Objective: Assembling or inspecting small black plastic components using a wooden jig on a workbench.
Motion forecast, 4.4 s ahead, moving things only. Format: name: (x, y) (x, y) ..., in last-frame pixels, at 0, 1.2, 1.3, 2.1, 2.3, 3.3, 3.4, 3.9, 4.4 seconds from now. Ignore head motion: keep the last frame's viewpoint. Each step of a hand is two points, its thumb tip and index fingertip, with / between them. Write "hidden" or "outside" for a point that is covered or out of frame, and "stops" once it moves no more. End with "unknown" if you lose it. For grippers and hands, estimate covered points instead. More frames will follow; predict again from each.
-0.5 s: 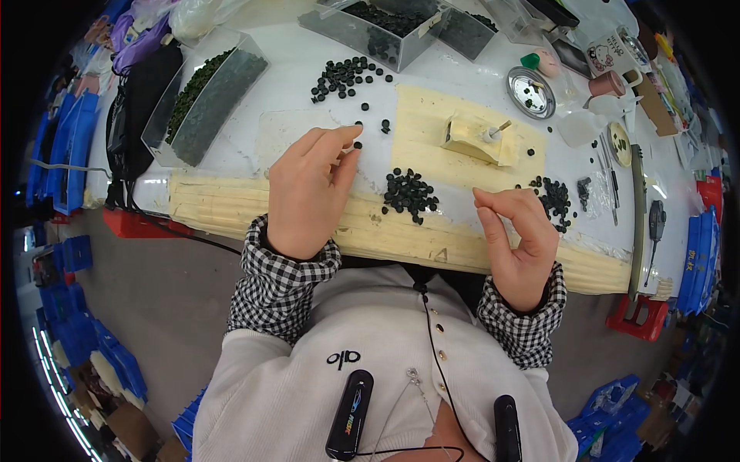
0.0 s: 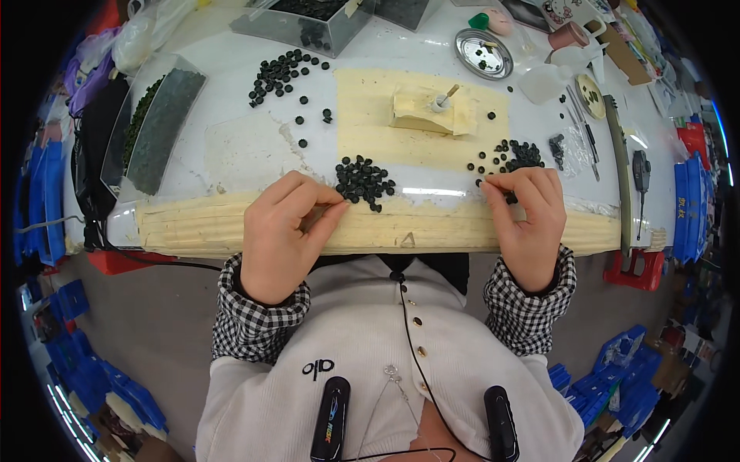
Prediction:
small dark round cap: (350, 201) (398, 181) (402, 184) (407, 186) (409, 186) (406, 185) (403, 182) (399, 174) (399, 173)
small dark disc insert: (479, 182) (427, 180) (427, 180) (414, 181) (415, 180) (410, 184) (406, 181) (402, 173) (403, 173)
left hand: (336, 207)/(332, 203) (384, 190)/(396, 166) (387, 195)/(398, 170) (396, 205)/(395, 175) (395, 204)/(396, 176) (390, 199)/(395, 175) (388, 193)/(390, 169) stops
right hand: (495, 188)/(499, 181) (430, 194)/(432, 175) (428, 192)/(431, 174) (420, 195)/(422, 178) (420, 195)/(422, 175) (421, 197)/(417, 177) (421, 199)/(414, 178) (416, 202)/(408, 172) (416, 205)/(405, 175)

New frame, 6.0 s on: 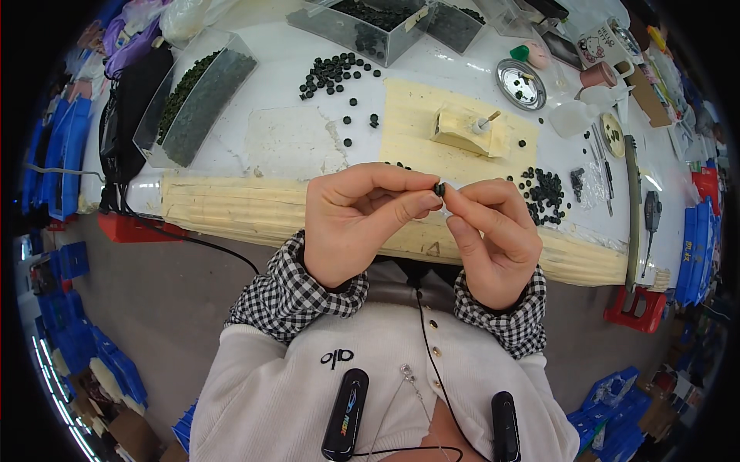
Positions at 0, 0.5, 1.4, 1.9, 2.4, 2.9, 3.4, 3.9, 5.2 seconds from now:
small dark round cap: (438, 189) (437, 188) (433, 188) (421, 171) (407, 164) (416, 171) (416, 169) (414, 167) (430, 173)
small dark disc insert: (442, 188) (441, 188) (436, 187) (424, 171) (408, 165) (418, 171) (417, 170) (417, 167) (434, 173)
thin glue applicator needle: (491, 118) (491, 118) (491, 118) (491, 118) (499, 117) (464, 160) (457, 158) (504, 117) (483, 114)
left hand: (424, 205)/(429, 179) (425, 203)/(429, 179) (414, 201)/(425, 182) (407, 181)/(415, 161) (387, 165)/(409, 156) (394, 170)/(416, 160) (394, 170)/(417, 157) (401, 174)/(410, 155) (415, 186)/(420, 163)
right hand: (450, 219)/(445, 189) (449, 218)/(446, 188) (442, 215)/(438, 186) (478, 183)/(484, 146) (516, 124)/(523, 115) (493, 159)/(483, 150) (470, 159)/(472, 145) (515, 116)/(526, 118) (449, 207)/(444, 172)

